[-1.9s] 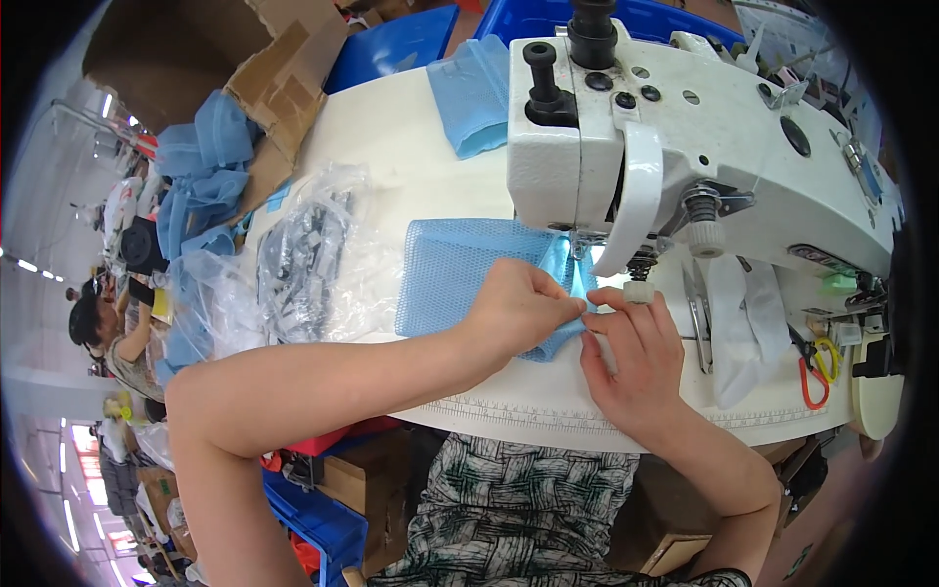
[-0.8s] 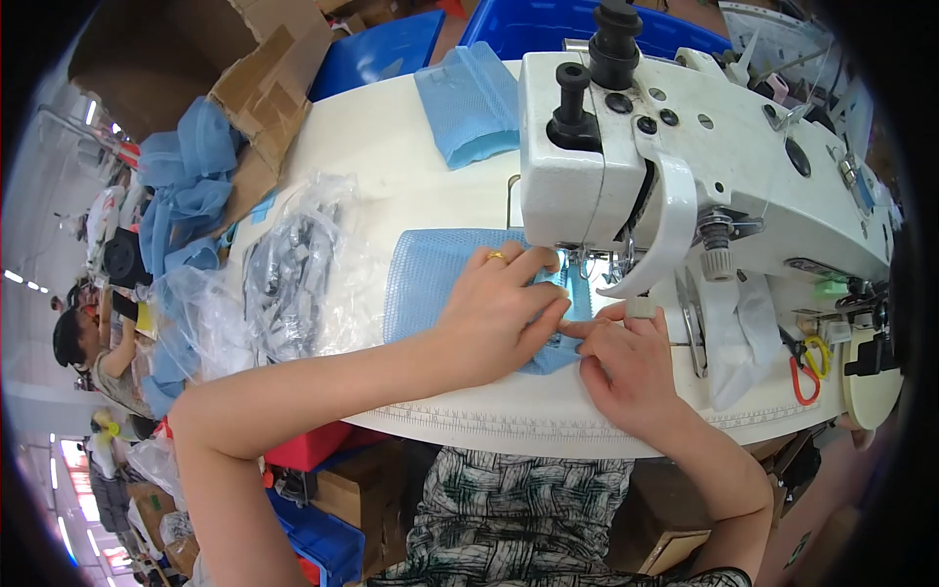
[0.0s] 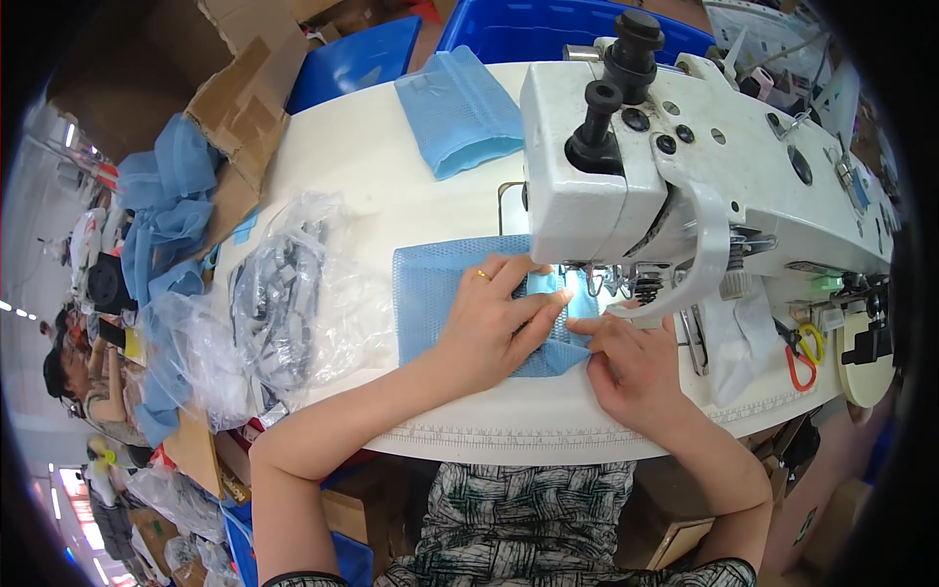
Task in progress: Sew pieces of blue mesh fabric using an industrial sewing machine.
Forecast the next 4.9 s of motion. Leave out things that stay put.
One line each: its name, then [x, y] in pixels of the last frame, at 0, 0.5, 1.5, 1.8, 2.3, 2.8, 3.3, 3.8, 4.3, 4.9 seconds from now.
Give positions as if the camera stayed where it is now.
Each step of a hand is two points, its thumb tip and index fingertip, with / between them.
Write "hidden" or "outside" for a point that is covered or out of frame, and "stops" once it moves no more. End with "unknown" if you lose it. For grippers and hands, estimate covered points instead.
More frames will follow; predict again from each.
blue mesh fabric sleeve: [491, 304] [491, 290] [486, 298] [487, 296] [482, 299] [472, 284] [460, 276] [460, 271] [467, 282] [479, 290]
left hand: [552, 317]/[562, 299] [553, 334]/[554, 313] [557, 393]/[558, 380] [561, 353]/[548, 347] [572, 326]/[562, 304] [498, 363]/[513, 358] [501, 346]/[507, 350] [507, 326]/[506, 314] [538, 353]/[533, 335] [538, 383]/[541, 379]
right hand: [601, 357]/[584, 337] [599, 356]/[585, 336] [581, 379]/[575, 359] [576, 378]/[570, 363] [574, 365]/[571, 358] [570, 336]/[568, 333] [554, 333]/[549, 316] [557, 325]/[550, 310] [575, 354]/[551, 321] [570, 376]/[566, 359]

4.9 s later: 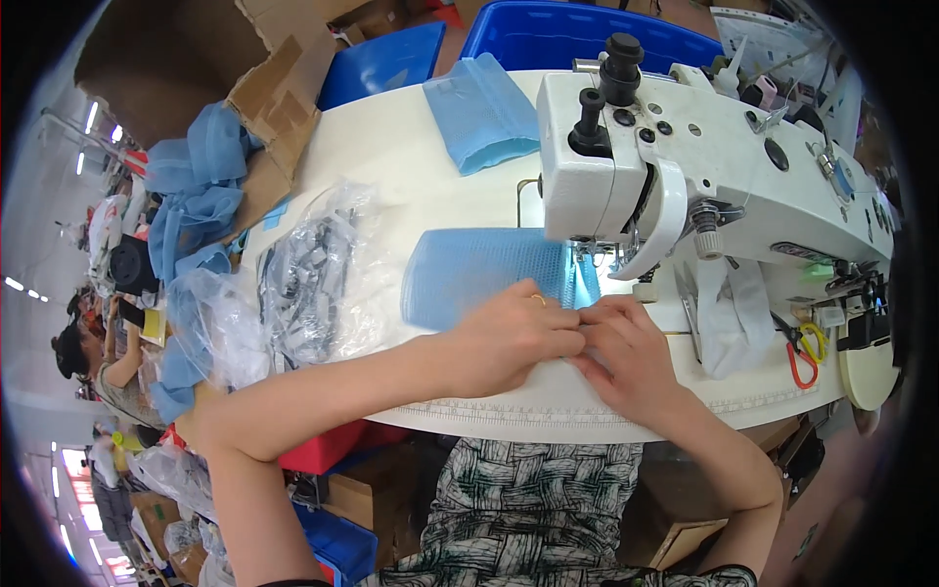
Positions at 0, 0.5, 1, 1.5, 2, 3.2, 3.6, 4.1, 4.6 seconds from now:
blue mesh fabric sleeve: [496, 276] [503, 285] [503, 284] [504, 284] [503, 283] [505, 280] [504, 271] [500, 296] [501, 302]
left hand: [548, 364]/[551, 359] [565, 351]/[557, 314] [566, 295]/[575, 288] [566, 303]/[573, 296] [564, 317]/[562, 313] [554, 305]/[560, 292] [546, 323]/[553, 303] [557, 349]/[560, 326] [584, 325]/[570, 328]
right hand: [578, 360]/[574, 343] [581, 369]/[580, 353] [600, 347]/[594, 329] [595, 347]/[595, 330] [594, 350]/[594, 334] [608, 345]/[604, 334] [603, 341]/[596, 319] [589, 371]/[584, 355] [592, 365]/[584, 353]

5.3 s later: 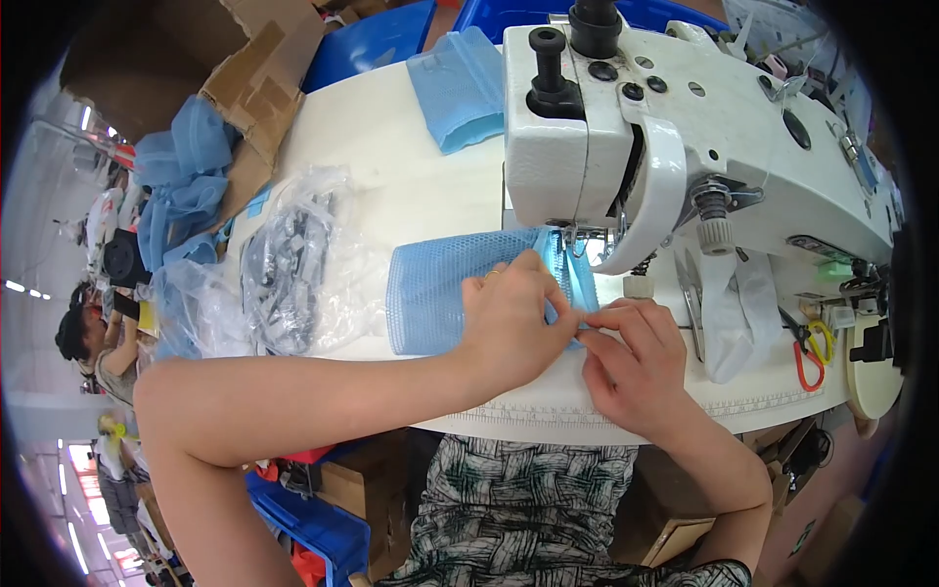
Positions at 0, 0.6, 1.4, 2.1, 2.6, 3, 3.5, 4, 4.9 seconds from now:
left hand: [577, 324]/[555, 337] [582, 315]/[554, 310] [567, 308]/[550, 314] [537, 329]/[549, 323] [537, 316]/[569, 290] [529, 308]/[556, 293] [533, 308]/[570, 288] [534, 315]/[569, 294] [528, 320]/[549, 308]
right hand: [598, 358]/[590, 336] [592, 349]/[588, 335] [594, 344]/[587, 328] [589, 357]/[579, 334] [579, 371]/[574, 358] [594, 356]/[584, 339] [592, 358]/[583, 345] [593, 356]/[589, 338] [590, 351]/[585, 335]

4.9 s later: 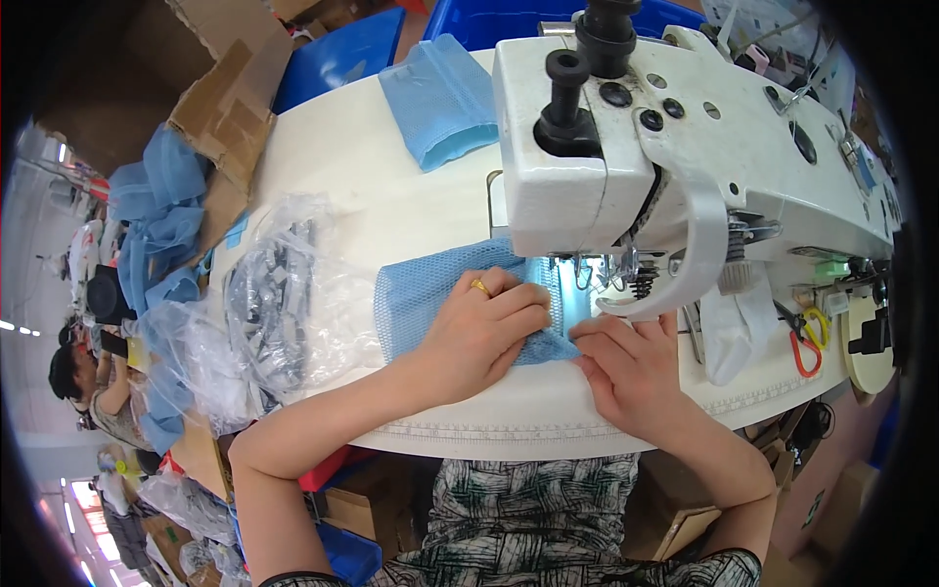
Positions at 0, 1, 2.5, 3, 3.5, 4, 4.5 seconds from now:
blue mesh fabric sleeve: [480, 301] [474, 281] [476, 300] [477, 297] [476, 294] [473, 280] [469, 283]
left hand: [522, 338]/[544, 325] [520, 317]/[550, 297] [553, 365]/[549, 298] [556, 365]/[555, 298] [552, 367]/[553, 302] [549, 344]/[549, 283] [549, 347]/[552, 299]
right hand: [588, 363]/[582, 348] [589, 349]/[582, 325] [581, 363]/[581, 353] [584, 358]/[582, 349] [586, 359]/[584, 348] [581, 344]/[580, 322] [586, 350]/[574, 325]

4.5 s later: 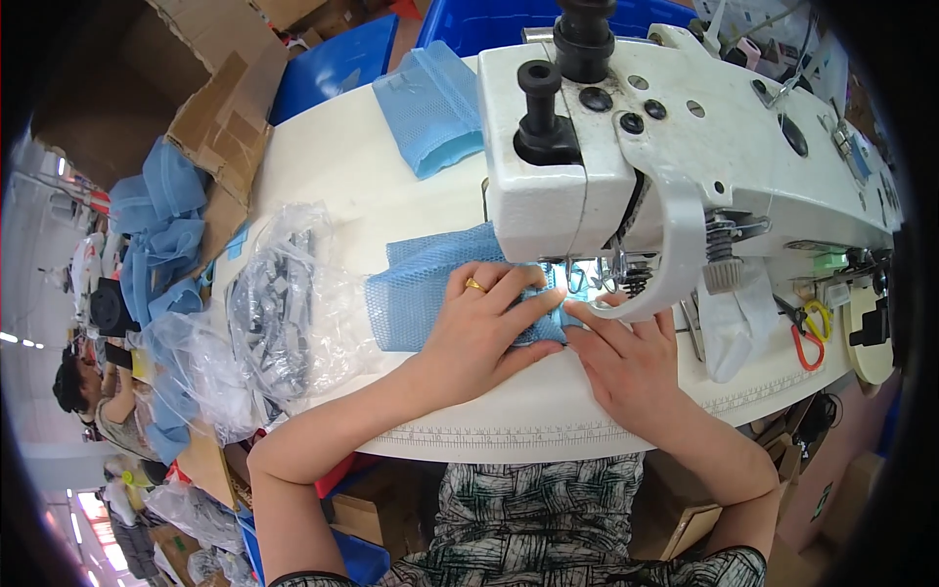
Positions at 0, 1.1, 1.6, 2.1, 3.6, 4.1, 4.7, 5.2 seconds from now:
blue mesh fabric sleeve: [468, 289] [472, 288] [468, 280] [466, 275] [461, 274] [461, 273] [460, 262] [395, 281]
left hand: [549, 350]/[551, 303] [549, 353]/[548, 296] [548, 343]/[545, 294] [548, 337]/[546, 298] [535, 321]/[538, 295] [536, 319]/[539, 288] [533, 311]/[536, 280] [454, 325]/[448, 305]
right hand: [587, 353]/[574, 327] [589, 351]/[589, 335] [587, 343]/[582, 316] [586, 337]/[580, 300] [582, 327]/[580, 290] [581, 321]/[591, 290] [581, 322]/[589, 294] [596, 314]/[586, 285]

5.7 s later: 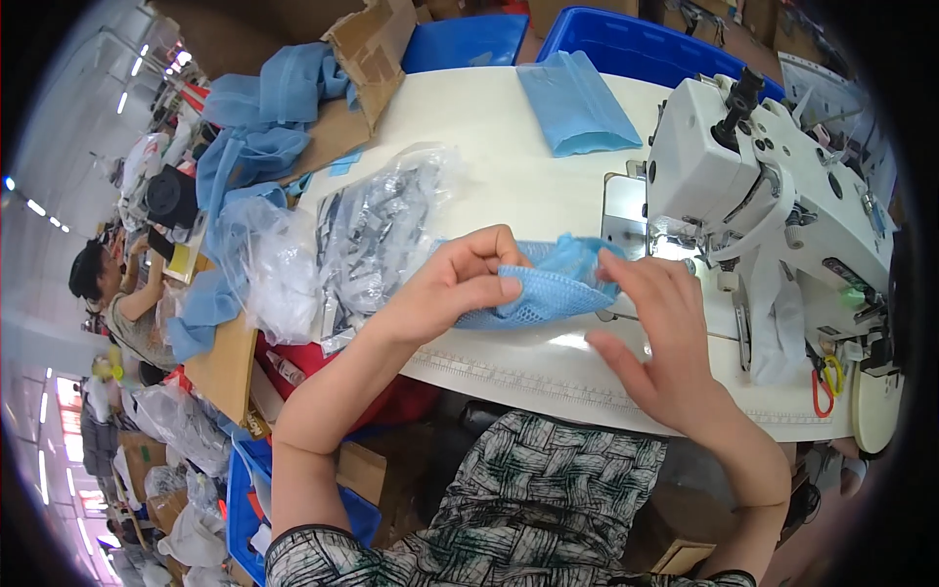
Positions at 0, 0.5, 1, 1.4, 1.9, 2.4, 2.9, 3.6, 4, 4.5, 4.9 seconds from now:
blue mesh fabric sleeve: [528, 288] [485, 360] [455, 333] [490, 277] [507, 322] [515, 330] [507, 321] [480, 391] [531, 304] stops
left hand: [517, 292]/[501, 282] [473, 265]/[473, 272] [362, 239]/[365, 249] [403, 285]/[410, 279] [450, 300]/[462, 300] [485, 345]/[488, 288] [537, 357]/[540, 294] [509, 328]/[512, 299] [597, 319]/[615, 287] [580, 316]/[610, 290] [579, 325]/[606, 310]
right hand: [604, 332]/[609, 261] [574, 288]/[579, 269] [518, 345]/[525, 323] [595, 251]/[599, 219] [588, 338]/[600, 340] [576, 342]/[586, 315] [586, 359]/[596, 342] [566, 396]/[559, 381] [599, 366]/[621, 363] [602, 366]/[626, 342] [600, 385]/[615, 351]

